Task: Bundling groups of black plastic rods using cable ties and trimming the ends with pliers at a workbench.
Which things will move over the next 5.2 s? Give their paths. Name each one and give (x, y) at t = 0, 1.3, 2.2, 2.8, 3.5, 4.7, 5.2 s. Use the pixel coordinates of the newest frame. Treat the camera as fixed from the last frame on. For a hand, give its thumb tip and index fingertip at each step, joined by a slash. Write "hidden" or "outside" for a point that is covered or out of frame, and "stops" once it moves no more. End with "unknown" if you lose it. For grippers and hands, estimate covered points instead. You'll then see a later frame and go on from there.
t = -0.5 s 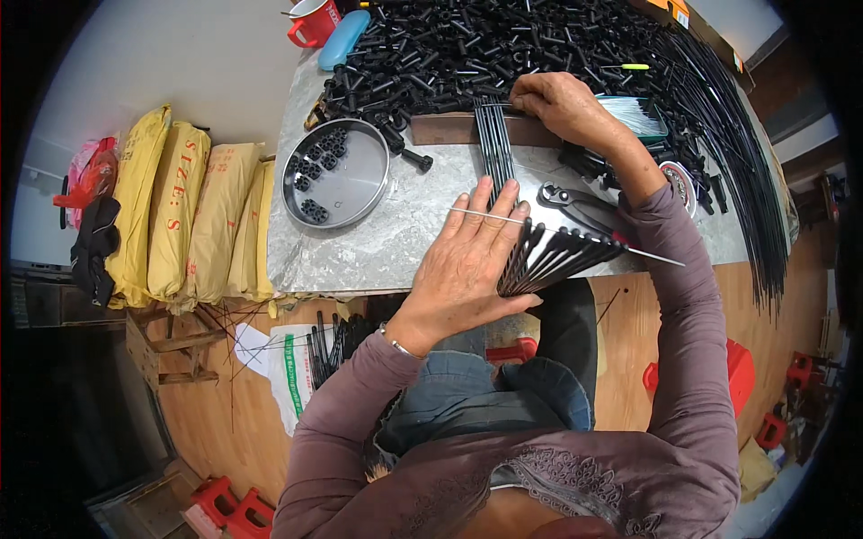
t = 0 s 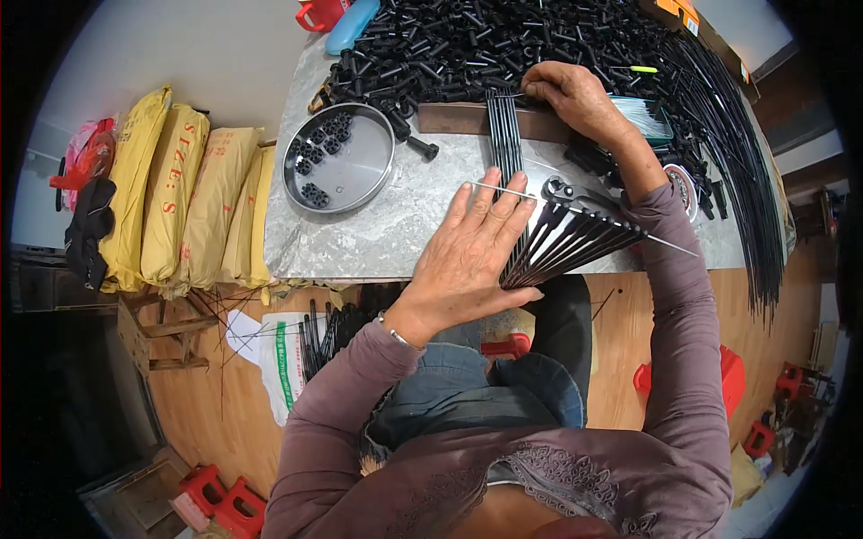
thin metal wire: (511, 96) (508, 95) (517, 95) (520, 96) (526, 109) stops
left hand: (531, 292)/(529, 202) (532, 293)/(530, 202) (531, 288)/(533, 204) (530, 287)/(535, 202) (527, 306)/(537, 221) unknown
right hand: (531, 86)/(525, 82) (521, 92)/(506, 88) (539, 95)/(533, 86) (548, 96)/(543, 88) (632, 120)/(633, 113) (583, 114)/(574, 110) (580, 114)/(572, 110)

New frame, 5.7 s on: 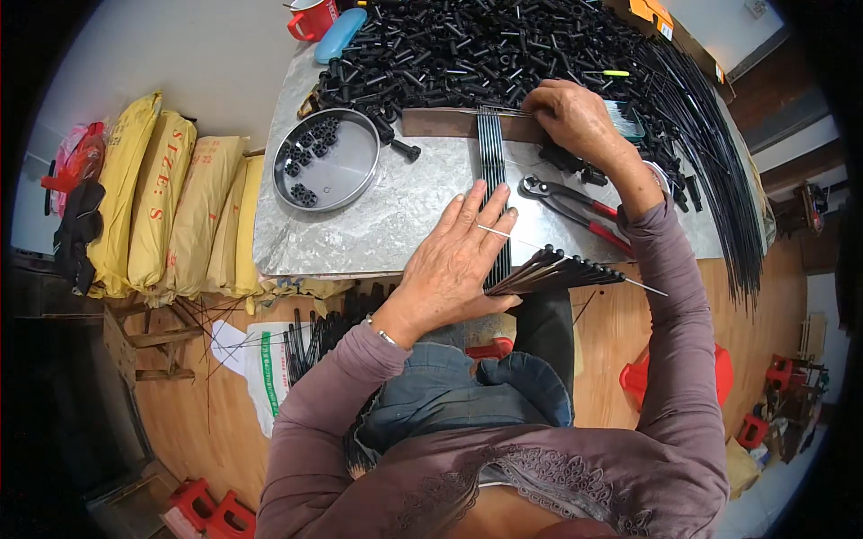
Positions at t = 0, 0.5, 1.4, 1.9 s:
bundle of black rods: (496, 222) (467, 214) (329, 184) (478, 320)
thin metal wire: (503, 115) (503, 115) (579, 296) (602, 396)
thin metal wire: (514, 110) (504, 107) (585, 279) (612, 379)
right hand: (543, 110)/(535, 104) (536, 107)/(526, 102) (490, 196)/(469, 168) (518, 361)/(515, 360)

